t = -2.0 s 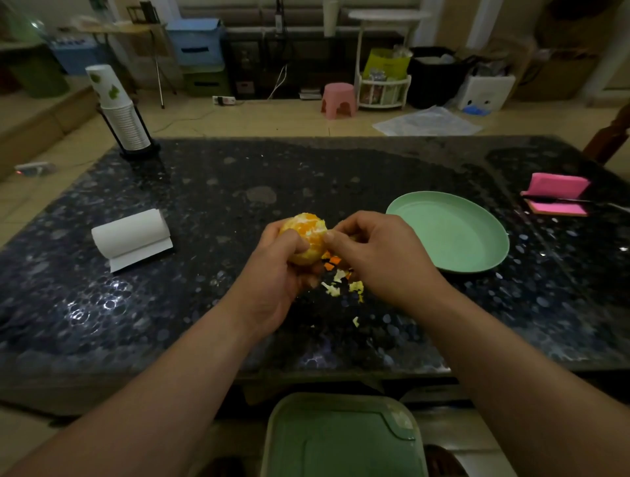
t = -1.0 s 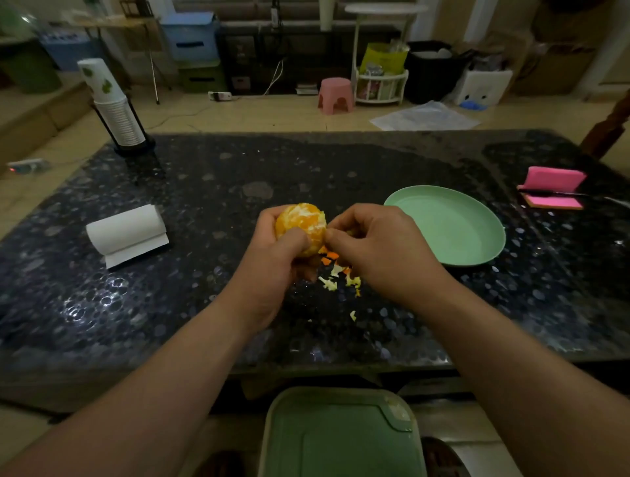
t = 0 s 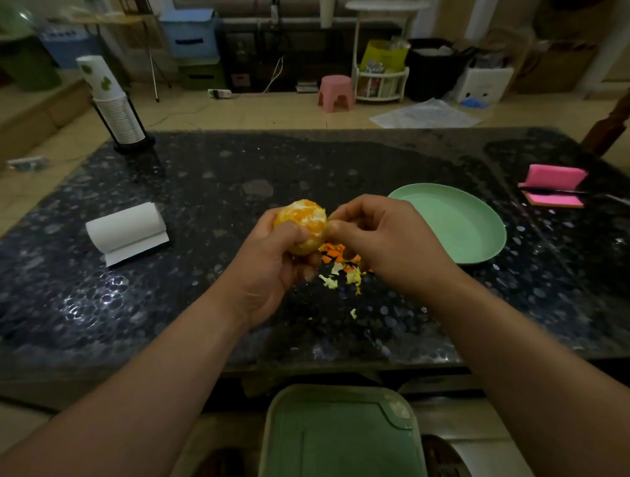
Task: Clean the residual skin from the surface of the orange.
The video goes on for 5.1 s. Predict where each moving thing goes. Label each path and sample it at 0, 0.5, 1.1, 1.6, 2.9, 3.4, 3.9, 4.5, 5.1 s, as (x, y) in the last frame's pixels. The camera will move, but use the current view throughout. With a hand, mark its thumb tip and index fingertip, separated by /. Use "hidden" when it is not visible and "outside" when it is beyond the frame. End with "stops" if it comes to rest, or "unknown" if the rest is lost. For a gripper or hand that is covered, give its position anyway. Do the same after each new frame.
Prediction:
peeled orange: (301, 226) (306, 228) (308, 234) (303, 228) (305, 227) (293, 231) (296, 234) (308, 229) (317, 216)
left hand: (307, 236)/(308, 216) (321, 245)/(308, 213) (315, 249)/(316, 225) (303, 237)/(312, 218) (298, 235)/(326, 228) (289, 228)/(315, 227) (292, 229)/(318, 230) (298, 203)/(336, 226) (303, 211)/(315, 207)
right hand: (333, 226)/(334, 227) (334, 236)/(335, 237) (332, 243)/(345, 247) (351, 228)/(348, 230) (346, 234)/(348, 236) (352, 249)/(346, 261) (352, 256)/(352, 257) (331, 236)/(334, 221) (346, 218)/(350, 222)

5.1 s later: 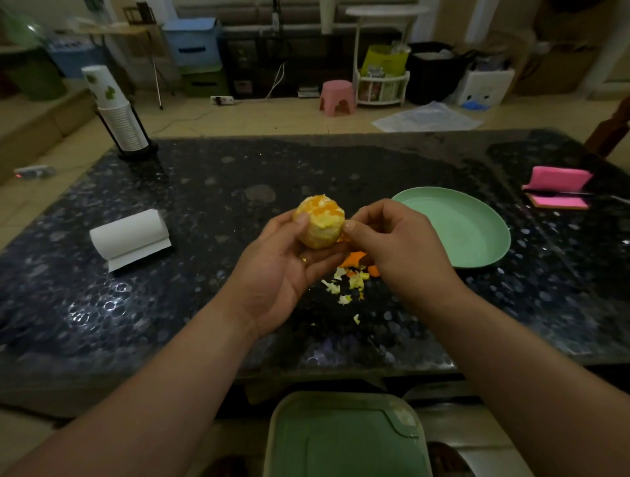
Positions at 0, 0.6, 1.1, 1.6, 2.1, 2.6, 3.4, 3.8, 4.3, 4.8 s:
peeled orange: (319, 221) (318, 217) (316, 214) (322, 221) (312, 237) (312, 240) (313, 246) (308, 245) (314, 240) (310, 234)
left hand: (304, 217)/(317, 213) (331, 231)/(310, 204) (332, 226)/(308, 204) (337, 244)/(319, 210) (304, 212)/(320, 225) (324, 232)/(317, 219) (309, 227)/(326, 229) (309, 230)/(323, 232) (320, 233)/(321, 222) (305, 218)/(312, 220)
right hand: (348, 223)/(352, 227) (338, 231)/(342, 248) (345, 228)/(340, 241) (346, 238)/(348, 250) (340, 239)/(341, 246) (333, 246)/(343, 256) (353, 234)/(358, 259) (334, 251)/(342, 256) (333, 263)/(330, 276) (334, 260)/(333, 265)

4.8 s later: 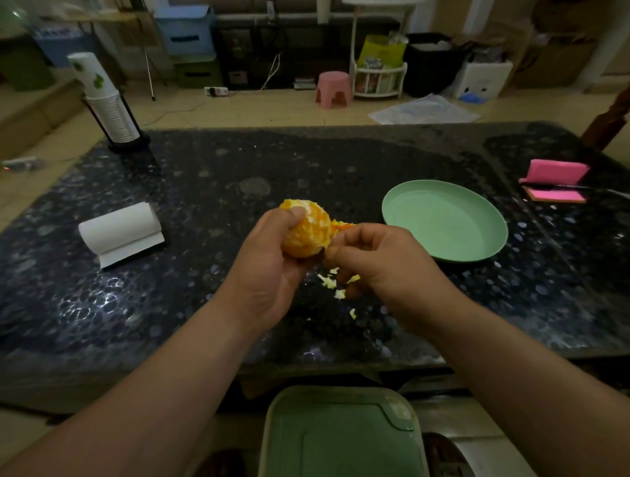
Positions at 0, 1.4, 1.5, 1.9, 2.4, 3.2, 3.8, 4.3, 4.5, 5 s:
peeled orange: (305, 228) (316, 232) (318, 231) (317, 237) (312, 250) (315, 251) (321, 253) stops
left hand: (300, 211)/(307, 214) (322, 223)/(318, 212) (325, 224)/(319, 213) (321, 223)/(321, 219) (309, 228)/(332, 237) (314, 233)/(331, 238) (319, 235)/(334, 243) stops
right hand: (330, 255)/(328, 260) (336, 262)/(334, 269) (341, 260)/(337, 270) (339, 259)/(344, 268) (354, 253)/(359, 259) (338, 253)/(347, 258) (346, 260)/(356, 268) (340, 259)/(354, 267) (340, 257)/(360, 268) (349, 257)/(356, 266)

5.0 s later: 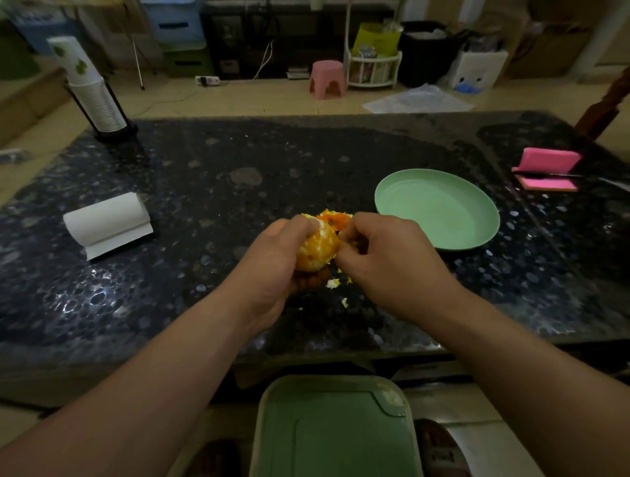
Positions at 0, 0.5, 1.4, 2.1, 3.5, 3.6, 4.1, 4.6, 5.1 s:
left hand: (314, 224)/(322, 232) (303, 220)/(327, 229) (313, 223)/(322, 231) (311, 212)/(321, 221) (310, 214)/(325, 221) (311, 214)/(322, 220) (306, 211)/(327, 222) stops
right hand: (340, 245)/(347, 254) (347, 242)/(352, 249) (347, 242)/(355, 253) (339, 242)/(341, 249) (339, 241)/(339, 246) (339, 241)/(339, 246) (351, 231)/(348, 236) (338, 234)/(338, 238) (344, 233)/(340, 234)

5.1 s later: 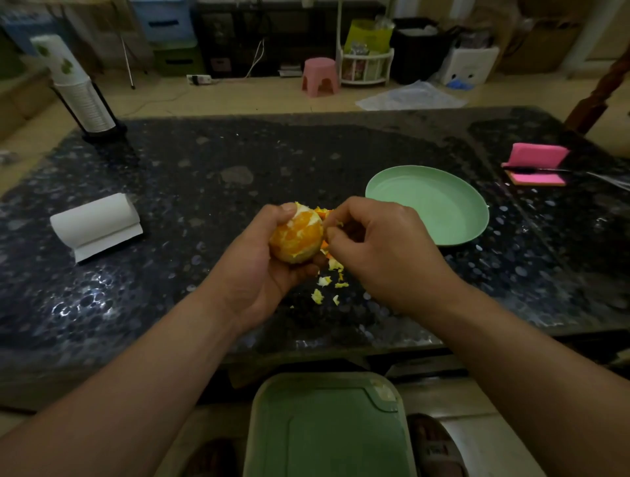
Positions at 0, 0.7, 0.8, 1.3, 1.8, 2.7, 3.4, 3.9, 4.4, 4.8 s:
peeled orange: (296, 234) (301, 234) (300, 234) (293, 235) (292, 235) (300, 238) (294, 229) (300, 231) (300, 235) (283, 231)
left hand: (294, 210)/(314, 218) (301, 213)/(311, 219) (301, 213)/(311, 221) (290, 210)/(313, 220) (287, 209)/(314, 219) (304, 220)/(303, 227) (290, 210)/(304, 213) (296, 215)/(298, 218) (299, 213)/(316, 220) (278, 207)/(296, 210)
right hand: (332, 231)/(328, 231) (320, 235)/(333, 241) (320, 235)/(333, 240) (333, 231)/(338, 234) (349, 214)/(343, 216) (325, 233)/(326, 234) (320, 239)/(327, 248) (325, 245)/(331, 256) (338, 235)/(340, 241) (343, 242)/(337, 247)

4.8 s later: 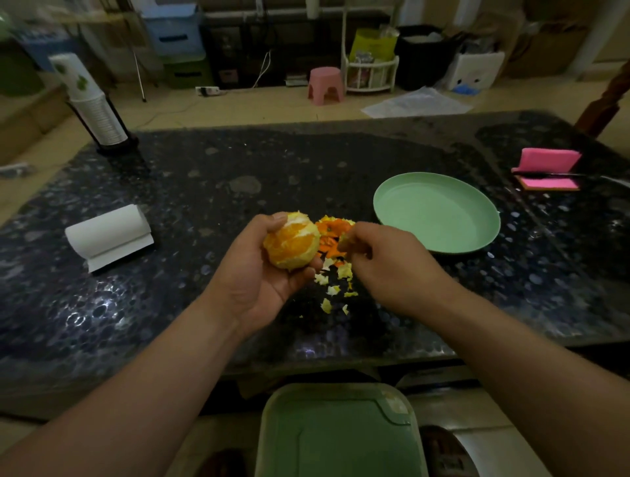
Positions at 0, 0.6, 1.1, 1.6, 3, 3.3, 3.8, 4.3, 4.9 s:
peeled orange: (291, 241) (302, 246) (312, 248) (299, 244) (294, 242) (300, 247) (306, 248) (308, 243) (303, 240)
left hand: (287, 218)/(305, 220) (299, 229)/(318, 231) (314, 230)/(323, 236) (298, 227)/(320, 228) (290, 223)/(312, 226) (301, 228)/(315, 232) (309, 229)/(318, 233) (307, 228)/(314, 230) (305, 224)/(310, 222)
right hand: (351, 252)/(346, 257) (331, 243)/(333, 244) (341, 247)/(342, 251) (334, 247)/(334, 242) (334, 245)/(334, 237) (329, 250)/(334, 249) (334, 251)/(336, 260) (330, 245)/(333, 256) (328, 243)/(333, 254)

